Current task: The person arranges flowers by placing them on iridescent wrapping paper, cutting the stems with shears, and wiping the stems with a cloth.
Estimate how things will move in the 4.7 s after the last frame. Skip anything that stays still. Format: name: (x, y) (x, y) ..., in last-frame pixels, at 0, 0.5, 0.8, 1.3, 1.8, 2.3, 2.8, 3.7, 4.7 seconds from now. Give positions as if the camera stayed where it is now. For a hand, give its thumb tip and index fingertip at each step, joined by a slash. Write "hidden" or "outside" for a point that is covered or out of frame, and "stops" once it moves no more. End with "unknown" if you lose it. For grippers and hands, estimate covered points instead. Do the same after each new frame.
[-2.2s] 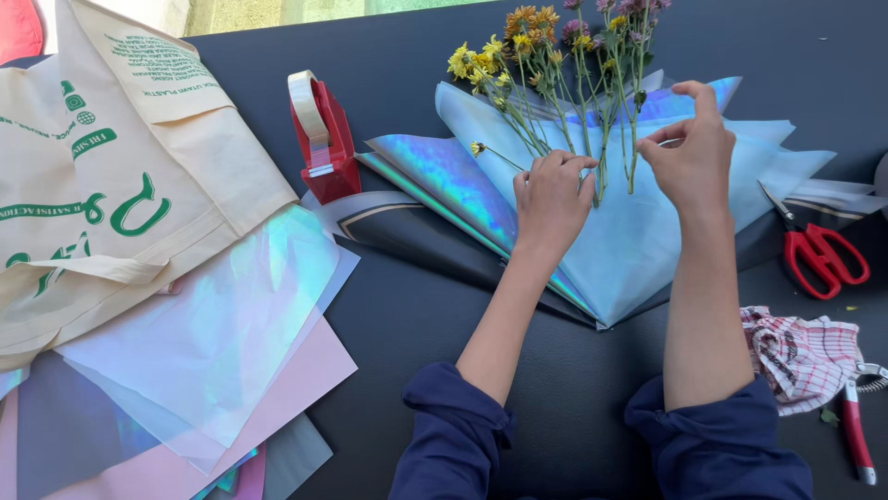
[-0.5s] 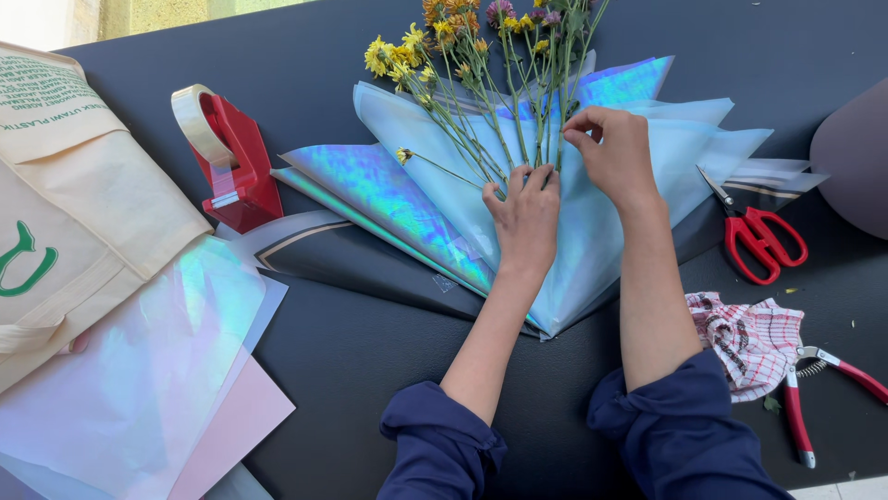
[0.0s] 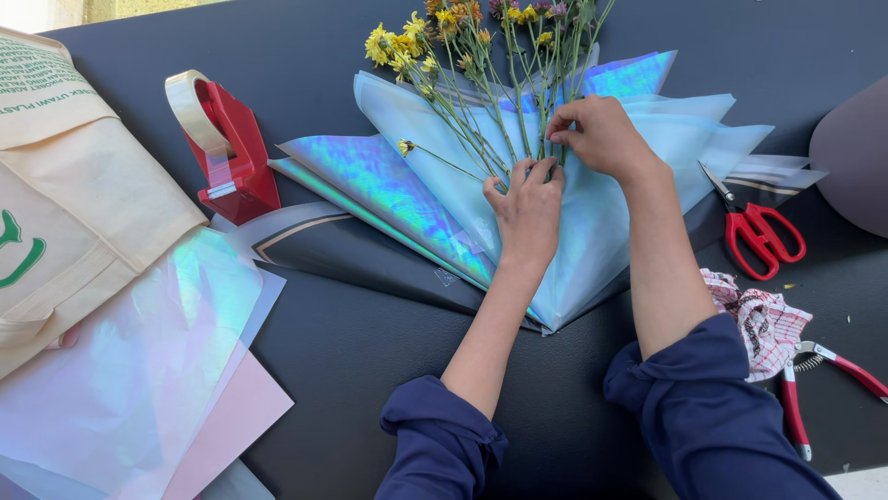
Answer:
purple chrysanthemum sprig: (572, 67) (582, 64) (580, 62) (582, 58) (590, 53) (586, 56) (590, 51) (591, 56) (563, 101)
left hand: (541, 190)/(559, 172) (545, 194)/(563, 177) (551, 186)/(564, 180) (552, 185)/(565, 178) (543, 193)/(560, 180) (551, 175)/(555, 177) (549, 172)/(544, 187) (540, 177)/(550, 171) (453, 187)/(464, 177)
right hand: (551, 134)/(551, 137) (568, 132)/(560, 142) (574, 130)/(562, 145) (563, 134)/(556, 140) (578, 120)/(565, 127) (590, 186)/(561, 141) (575, 168)/(555, 137) (573, 167)/(551, 135) (508, 172)/(504, 169)

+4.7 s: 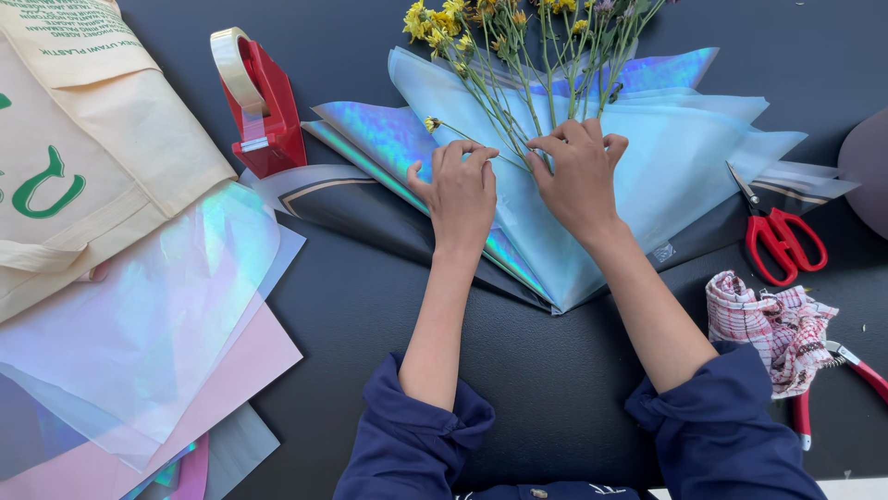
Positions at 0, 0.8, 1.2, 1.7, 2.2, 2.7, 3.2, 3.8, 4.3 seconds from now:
piece of clear tape: hidden hidden hidden hidden (233, 148) (270, 164) (280, 169) (583, 114) (541, 152)
left hand: (481, 164)/(494, 155) (499, 160)/(501, 156) (398, 151)/(404, 141) (258, 168)/(227, 147) (251, 164)/(231, 147) (259, 162)/(269, 165) (278, 176)/(278, 178) (507, 155)/(511, 146) (525, 171)/(522, 172)
right hand: (537, 155)/(533, 151) (529, 159)/(530, 156) (436, 138)/(438, 141) (258, 134)/(259, 137) (228, 137)/(235, 149) (270, 156)/(274, 160) (280, 168)/(282, 172) (589, 94)/(581, 103) (541, 155)/(541, 153)

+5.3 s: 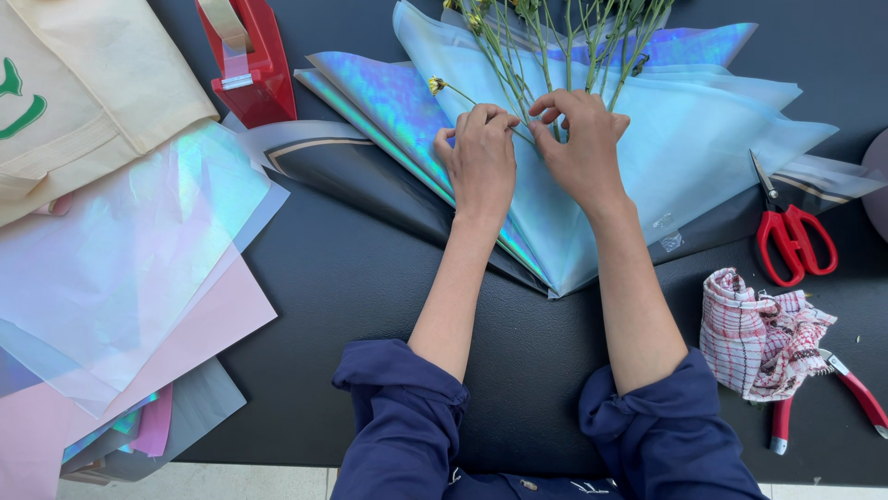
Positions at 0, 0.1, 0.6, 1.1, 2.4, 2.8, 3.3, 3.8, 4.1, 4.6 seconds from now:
piece of clear tape: (527, 121) (537, 110) (503, 89) (517, 75) (527, 77) (523, 81) hidden hidden hidden hidden
left hand: (503, 133)/(520, 125) (500, 129)/(517, 118) (523, 137)/(516, 122) (532, 140)/(516, 100) (539, 140)/(524, 98) stops
right hand: (534, 126)/(530, 120) (542, 111)/(537, 110) (504, 80)/(503, 85) (526, 54)/(520, 58) (540, 61)/(529, 73) (522, 73)/(526, 75) (525, 67)/(530, 74) (532, 69)/(542, 88) (535, 75)/(541, 93) (578, 75)/(530, 56)

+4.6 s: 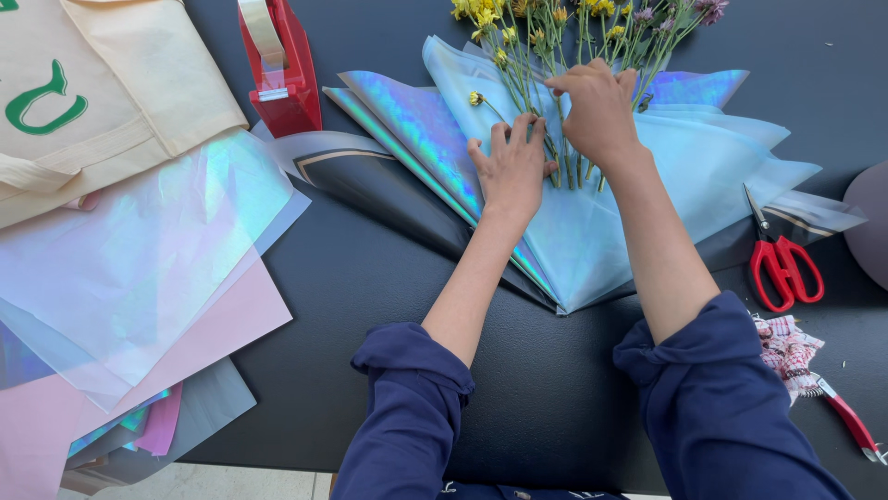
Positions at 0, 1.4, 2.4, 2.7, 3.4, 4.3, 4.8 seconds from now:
left hand: (547, 161)/(539, 126) (577, 166)/(575, 151) outside outside outside outside outside
right hand: (589, 109)/(546, 90) (620, 156)/(615, 151) outside outside outside outside outside

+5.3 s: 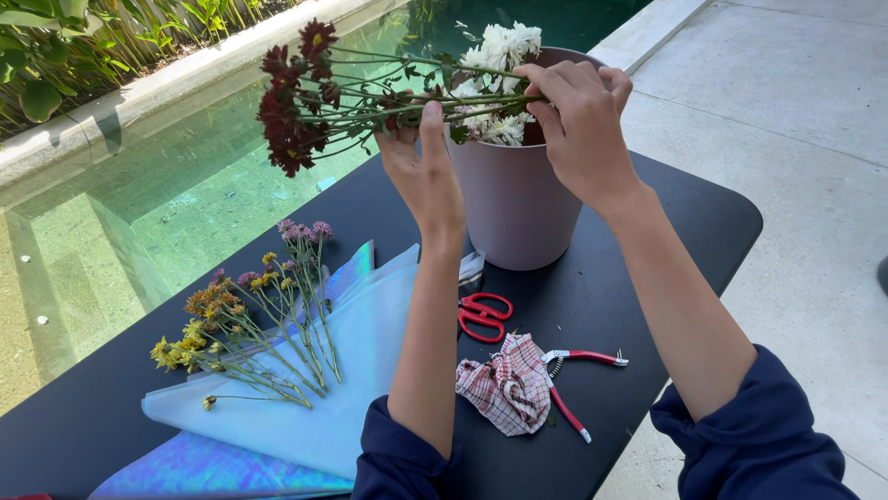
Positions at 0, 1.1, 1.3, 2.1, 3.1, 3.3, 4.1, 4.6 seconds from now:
dark red chrysanthemum spray: (395, 103) (643, 424) (697, 440) (683, 416) (658, 408) (657, 409) (628, 373) (489, 344)
left hand: (429, 109)/(410, 98) (638, 388)/(647, 408) (695, 402)/(703, 432) (673, 378)/(679, 412) (653, 375)/(660, 402) (659, 378)/(666, 402) (664, 370)/(644, 353) (550, 352)/(554, 339)
right hand: (536, 99)/(515, 73) outside outside outside/(821, 471) outside/(816, 498) outside/(817, 458) (797, 447)/(801, 438) (665, 391)/(663, 381)

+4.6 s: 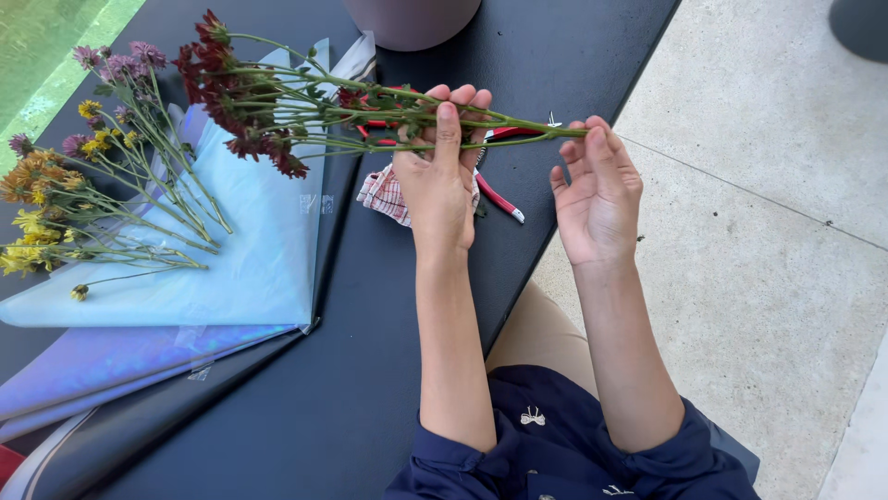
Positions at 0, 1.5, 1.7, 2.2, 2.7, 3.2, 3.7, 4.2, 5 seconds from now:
dark red chrysanthemum spray: (361, 114) (529, 102) (536, 110) (537, 120) (544, 124) (548, 123) (412, 118) (177, 292) (168, 211)
red-handled pruning shears: (488, 160) (727, 222) (727, 233) (728, 231) (731, 233) (736, 234) (657, 161) (498, 135) (465, 147)
red and white checked cloth: (393, 194) (393, 194) (393, 194) (393, 194) (393, 194) (393, 194) (393, 194) (393, 194) (347, 234)
left hand: (445, 108)/(450, 92) (597, 107)/(595, 95) (604, 117)/(601, 106) (604, 126)/(598, 116) (617, 133)/(612, 123) (623, 137)/(619, 128) (501, 105)/(495, 93) (241, 222)/(239, 211) (277, 210)/(287, 193)
right hand: (595, 132)/(594, 123) (703, 216)/(700, 208) (710, 231)/(700, 227) (711, 228)/(702, 227) (723, 223)/(700, 247) (728, 222)/(707, 255) (642, 166)/(651, 163) (470, 170)/(486, 107) (335, 237)/(285, 200)

